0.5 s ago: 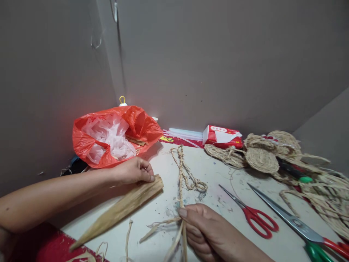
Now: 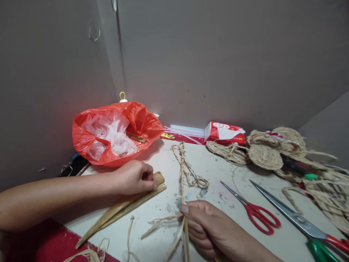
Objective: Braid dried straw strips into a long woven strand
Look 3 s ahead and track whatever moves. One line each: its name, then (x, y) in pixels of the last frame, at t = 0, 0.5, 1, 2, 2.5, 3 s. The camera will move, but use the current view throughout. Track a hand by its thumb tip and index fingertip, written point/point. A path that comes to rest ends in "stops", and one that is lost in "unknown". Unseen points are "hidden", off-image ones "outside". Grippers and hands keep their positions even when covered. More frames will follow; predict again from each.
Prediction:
wide dried straw husk: (121, 208) (114, 199) (126, 189) (142, 239) stops
left hand: (156, 185)/(148, 184) (145, 172)/(144, 176) (155, 172)/(151, 178) (166, 209)/(164, 207) (167, 213)/(161, 213) (163, 208)/(159, 211)
right hand: (178, 203)/(202, 230) (178, 203)/(201, 230) (178, 205)/(201, 231) (184, 196)/(204, 225) (173, 201)/(189, 225) (176, 198)/(194, 225)

